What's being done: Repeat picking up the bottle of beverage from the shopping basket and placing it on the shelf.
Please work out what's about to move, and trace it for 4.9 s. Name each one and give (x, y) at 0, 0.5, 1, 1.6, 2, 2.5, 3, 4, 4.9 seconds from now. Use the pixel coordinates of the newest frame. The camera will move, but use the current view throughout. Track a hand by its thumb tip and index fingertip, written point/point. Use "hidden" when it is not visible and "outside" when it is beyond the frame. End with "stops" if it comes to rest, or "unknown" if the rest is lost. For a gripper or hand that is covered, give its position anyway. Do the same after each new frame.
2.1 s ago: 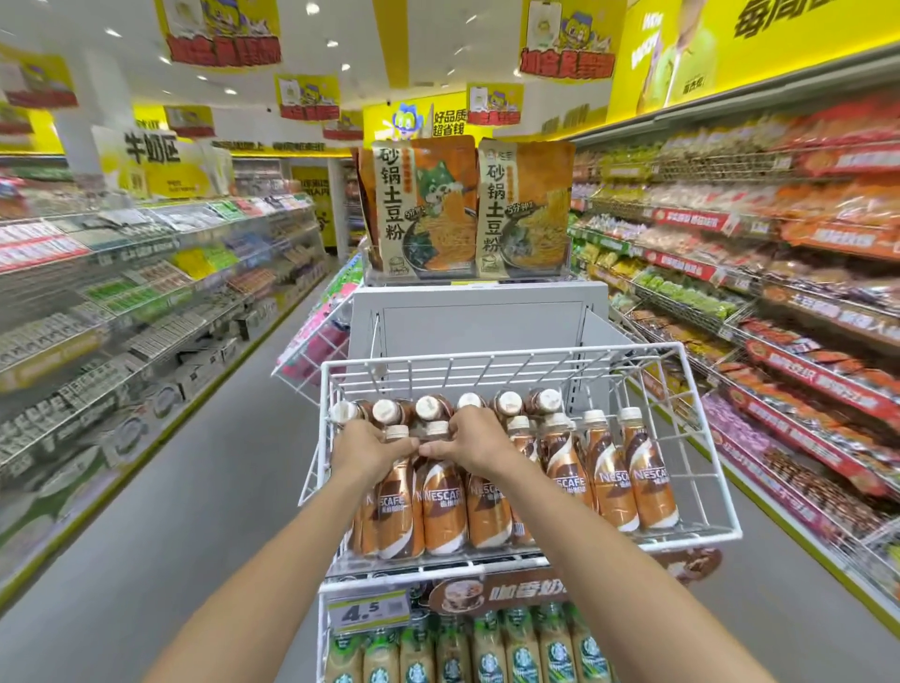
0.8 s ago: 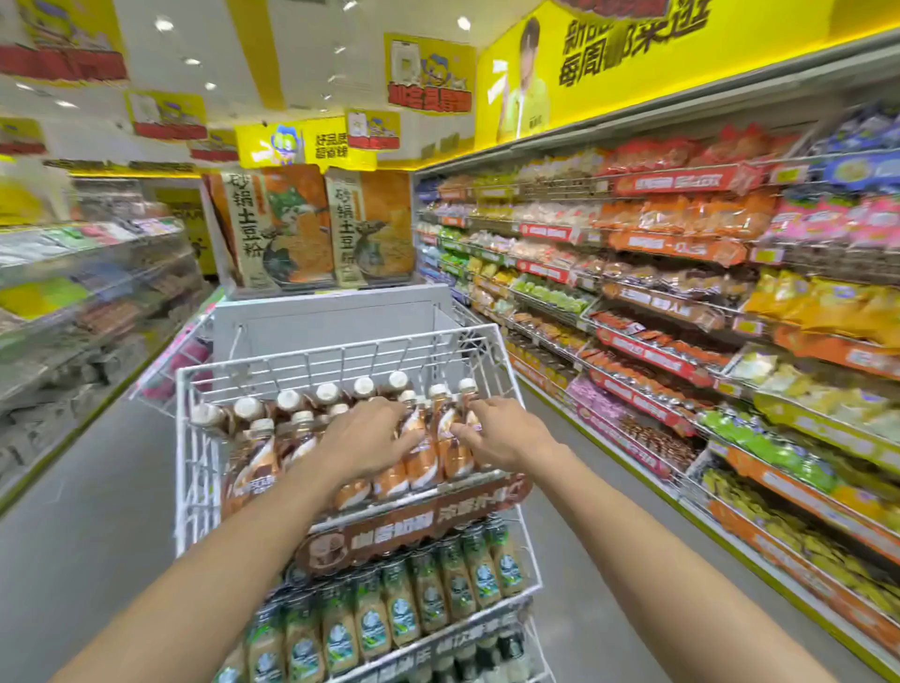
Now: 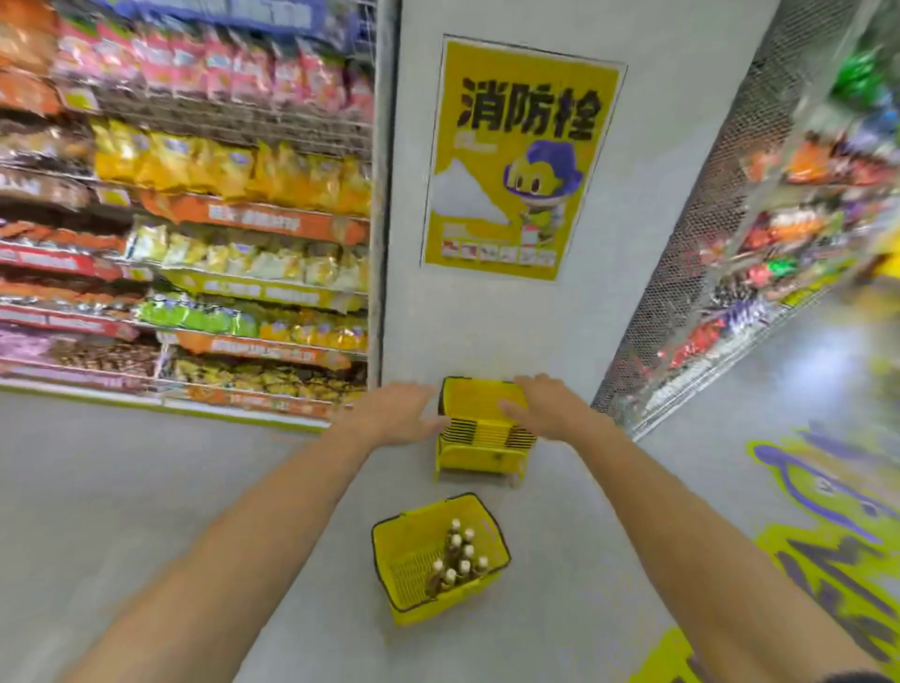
brown Nescafe coffee bottle: (435, 575) (435, 575) (435, 575) (435, 575) (437, 574) (424, 530) (323, 445) hidden hidden
brown Nescafe coffee bottle: (453, 534) (453, 534) (453, 534) (453, 534) (455, 533) (450, 501) (351, 403) hidden hidden
left hand: (447, 420)/(430, 391) (427, 367)/(411, 365) (457, 453)/(437, 458) (464, 540)/(449, 548) (448, 564)/(437, 566) (429, 521)/(420, 527) (329, 425)/(315, 432) unknown
right hand: (496, 402)/(516, 383) (453, 361)/(462, 353) (478, 443)/(478, 439) (478, 521)/(482, 518) (453, 531)/(457, 527) (447, 493)/(455, 492) (338, 385)/(358, 379) unknown

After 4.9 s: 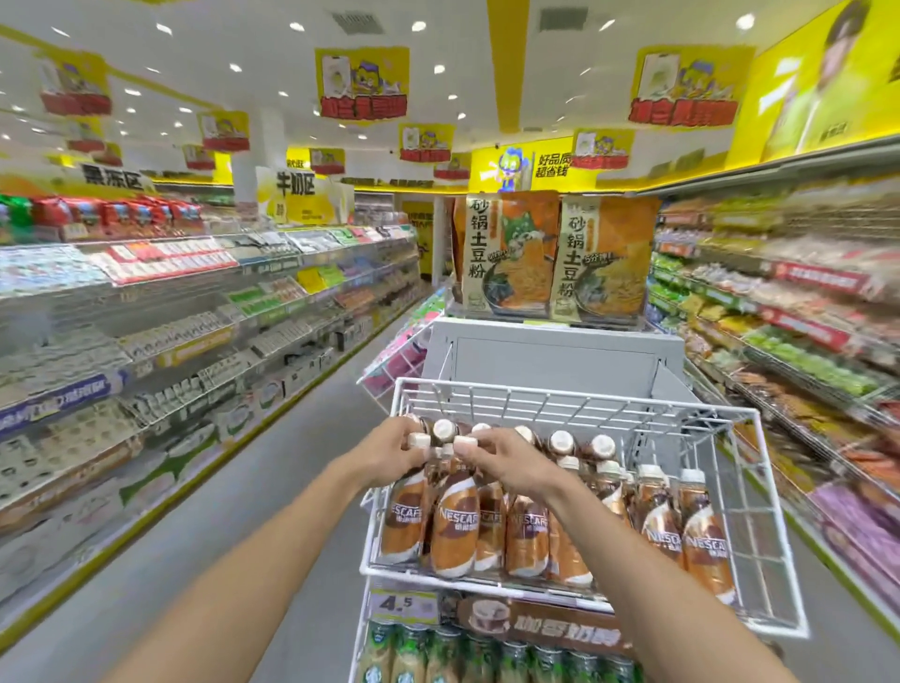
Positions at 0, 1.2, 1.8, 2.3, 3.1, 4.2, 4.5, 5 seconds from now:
left hand: (430, 453)/(420, 452) (426, 451)/(412, 454) (430, 490)/(399, 480) (655, 651)/(610, 578) unknown
right hand: (452, 445)/(466, 467) (459, 445)/(459, 455) (462, 446)/(479, 448) (704, 625)/(716, 567) unknown

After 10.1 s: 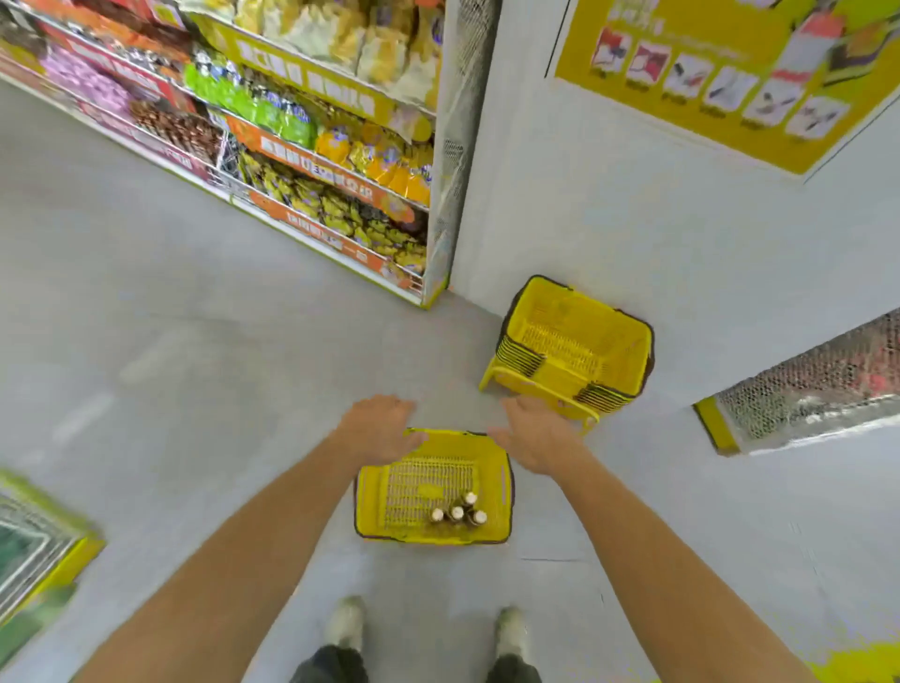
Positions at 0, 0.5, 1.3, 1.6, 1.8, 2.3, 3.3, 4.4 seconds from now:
brown Nescafe coffee bottle: (437, 518) (437, 518) (437, 489) (378, 453) (197, 450) hidden hidden hidden
brown Nescafe coffee bottle: (468, 503) (468, 503) (457, 480) (408, 426) (244, 392) hidden hidden hidden
left hand: (424, 431)/(410, 401) (459, 517)/(442, 504) (439, 494)/(432, 490) (378, 458)/(369, 448) (192, 452)/(189, 438) unknown
right hand: (492, 426)/(508, 403) (508, 510)/(511, 494) (457, 476)/(467, 469) (403, 418)/(419, 406) (224, 379)/(251, 358) unknown

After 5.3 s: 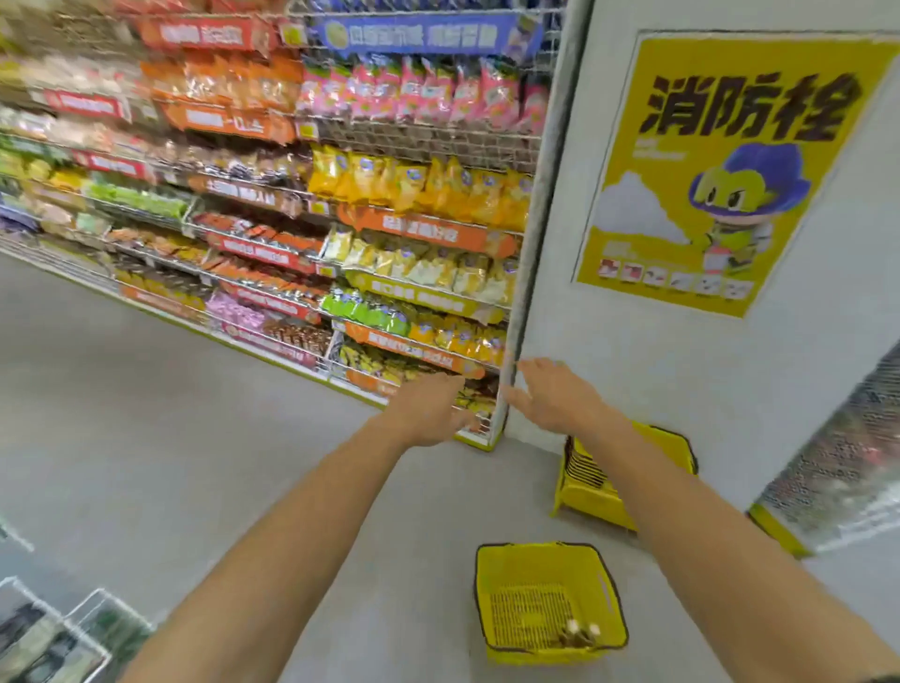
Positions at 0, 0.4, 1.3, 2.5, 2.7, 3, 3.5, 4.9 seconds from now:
brown Nescafe coffee bottle: (570, 634) (570, 634) (570, 634) (414, 524) (276, 614) outside outside hidden
brown Nescafe coffee bottle: (589, 637) (589, 637) (589, 637) (437, 487) (317, 549) outside outside outside
left hand: (473, 413)/(457, 386) (553, 430)/(538, 413) (583, 624)/(568, 615) (411, 513)/(404, 513) (266, 586)/(257, 588) outside unknown
right hand: (505, 388)/(519, 372) (592, 419)/(602, 410) (601, 616)/(603, 612) (434, 477)/(446, 467) (310, 538)/(323, 519) outside outside unknown

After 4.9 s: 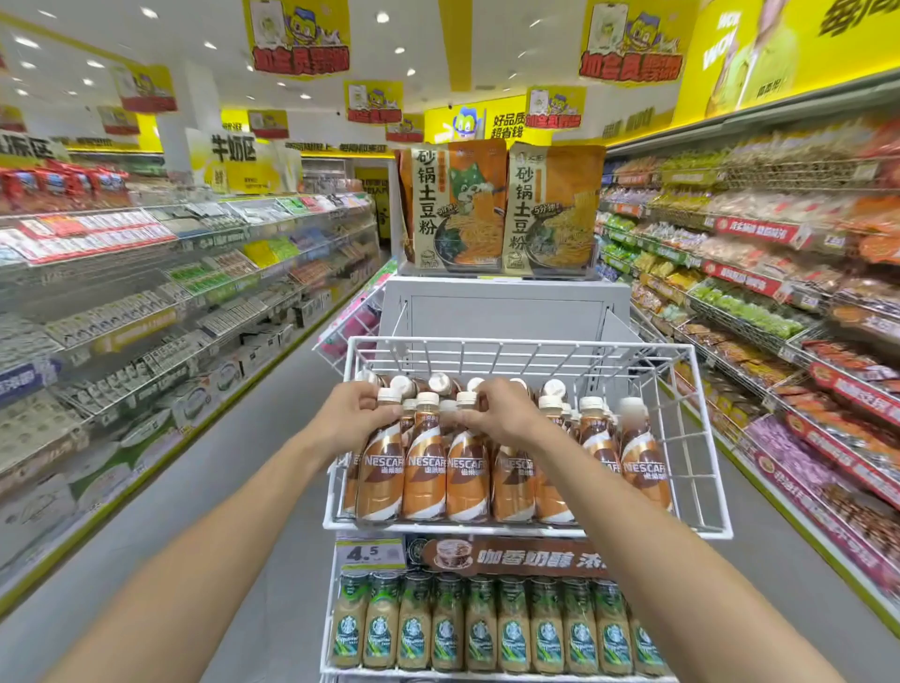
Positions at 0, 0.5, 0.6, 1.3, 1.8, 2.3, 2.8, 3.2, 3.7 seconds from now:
left hand: (404, 411)/(393, 407) (403, 410)/(400, 408) (402, 408)/(401, 408) (393, 391)/(380, 406) (398, 402)/(388, 409) (396, 399)/(395, 400) (428, 392)/(416, 401) (438, 404)/(430, 408) (440, 389)/(427, 395)
right hand: (453, 415)/(481, 421) (456, 415)/(478, 420) (456, 414)/(477, 419) (496, 389)/(514, 390) (625, 408)/(651, 420) (625, 411)/(653, 419) (593, 391)/(607, 404) (568, 406)/(574, 409) (569, 405)/(578, 409)

